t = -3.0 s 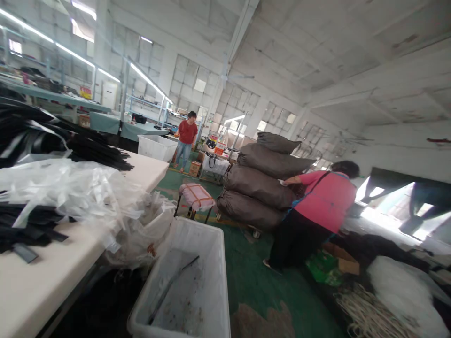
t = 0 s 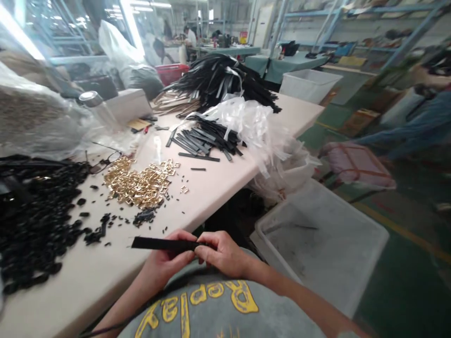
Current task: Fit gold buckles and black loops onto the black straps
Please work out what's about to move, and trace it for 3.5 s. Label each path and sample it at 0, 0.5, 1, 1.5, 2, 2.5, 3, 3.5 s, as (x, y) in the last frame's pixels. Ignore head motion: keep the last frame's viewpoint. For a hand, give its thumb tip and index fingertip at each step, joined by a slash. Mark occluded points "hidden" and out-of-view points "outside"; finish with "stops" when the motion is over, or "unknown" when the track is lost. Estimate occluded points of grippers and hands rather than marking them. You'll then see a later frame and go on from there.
left hand: (195, 252)/(194, 244) (192, 260)/(194, 249) (185, 248)/(194, 243) (185, 245)/(189, 240) (190, 243)/(187, 243) (190, 244)/(186, 241) (185, 243)/(184, 240) (186, 241)/(186, 239)
right hand: (196, 251)/(196, 258) (197, 254)/(195, 263) (194, 256)/(198, 263) (189, 252)/(191, 259) (191, 256)/(194, 248) (193, 249)/(193, 246) (194, 247)/(197, 248) (193, 240)/(197, 244)

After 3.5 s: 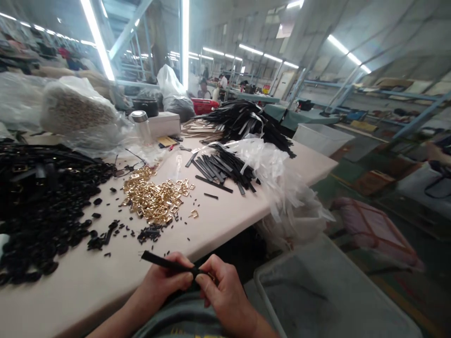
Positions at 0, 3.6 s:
black strap with buckle: (176, 267) outside
left hand: (192, 275)/(190, 272) outside

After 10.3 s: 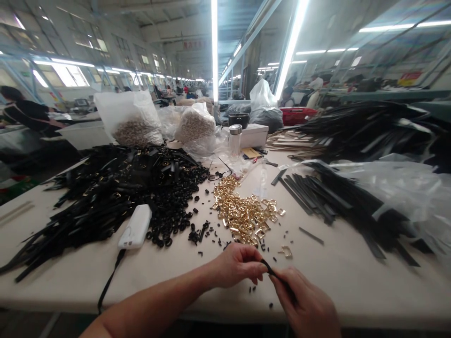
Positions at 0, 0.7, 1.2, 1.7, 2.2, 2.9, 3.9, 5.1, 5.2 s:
short black strap: (278, 277) (291, 275) (288, 274) (289, 275) (289, 275) (287, 281) (275, 294) (275, 284) (280, 281)
small black loop: hidden hidden hidden hidden (182, 195) (249, 250) (258, 276) (232, 240) (209, 220)
left hand: (271, 271)/(263, 273) (199, 204)/(195, 195) (190, 217)/(186, 205) (181, 197)/(185, 195) (183, 200)/(179, 199) (249, 247)/(244, 250) (261, 276)/(255, 268) (234, 242)/(227, 240) (213, 217)/(208, 217)
right hand: (277, 278)/(273, 277) (290, 272)/(287, 275) (289, 274)/(286, 274) (289, 273)/(286, 273) (289, 274)/(286, 274) (281, 275)/(278, 276) (271, 289)/(264, 283) (273, 285)/(268, 279) (278, 283)/(274, 278)

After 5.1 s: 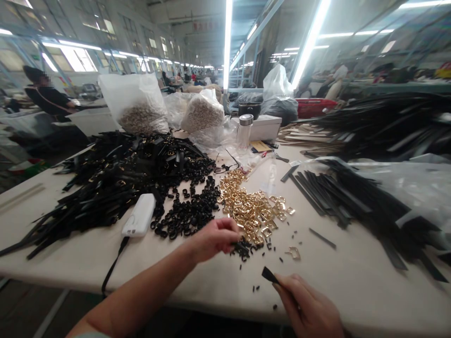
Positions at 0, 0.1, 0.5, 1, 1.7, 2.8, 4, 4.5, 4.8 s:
short black strap: (281, 287) (287, 284) (287, 285) (290, 287) (276, 306) (272, 310) (302, 268) (300, 266) (295, 268)
small black loop: (237, 238) (214, 215) hidden hidden hidden hidden hidden hidden hidden
small black loop: hidden hidden hidden (188, 215) (259, 284) (268, 306) hidden hidden hidden
gold buckle: hidden hidden hidden hidden hidden hidden (264, 232) (280, 252) (282, 262)
left hand: (240, 240)/(232, 237) (218, 212)/(213, 212) (189, 218)/(187, 221) (192, 215)/(191, 219) (259, 287)/(255, 276) (255, 295)/(241, 310) (265, 235)/(264, 237) (284, 255)/(271, 245) (287, 268)/(277, 259)
right hand: (280, 288)/(274, 281) (285, 286)/(280, 280) (286, 284)/(282, 279) (286, 285)/(282, 280) (276, 303)/(270, 305) (280, 318)/(283, 332) (298, 269)/(296, 271) (299, 272)/(293, 269) (285, 268)/(283, 268)

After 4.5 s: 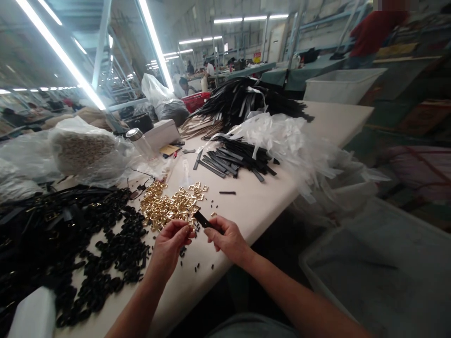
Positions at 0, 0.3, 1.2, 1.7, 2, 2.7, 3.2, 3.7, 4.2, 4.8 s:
short black strap: (207, 225) (204, 230) (203, 240) (213, 232) (207, 252) (206, 243) (203, 246) (207, 245) (203, 243) (210, 240)
gold buckle: (192, 227) (195, 234) (194, 235) (187, 230) (190, 232) (202, 240) (201, 244) (204, 243) (200, 241) (208, 239)
left hand: (191, 229)/(187, 227) (196, 236)/(193, 234) (188, 229)/(191, 228) (188, 231)/(187, 229) (192, 235)/(190, 230) (200, 242)/(201, 236) (203, 250)/(198, 244) (200, 243)/(199, 243) (197, 240)/(196, 239) (201, 238)/(197, 240)
right hand: (205, 231)/(207, 231) (197, 236)/(199, 236) (202, 242)/(203, 250) (213, 236)/(214, 242) (202, 246)/(202, 257) (204, 244)/(206, 252) (202, 248)/(207, 259) (204, 247)/(210, 258) (212, 245)/(216, 257) (208, 242)/(214, 249)

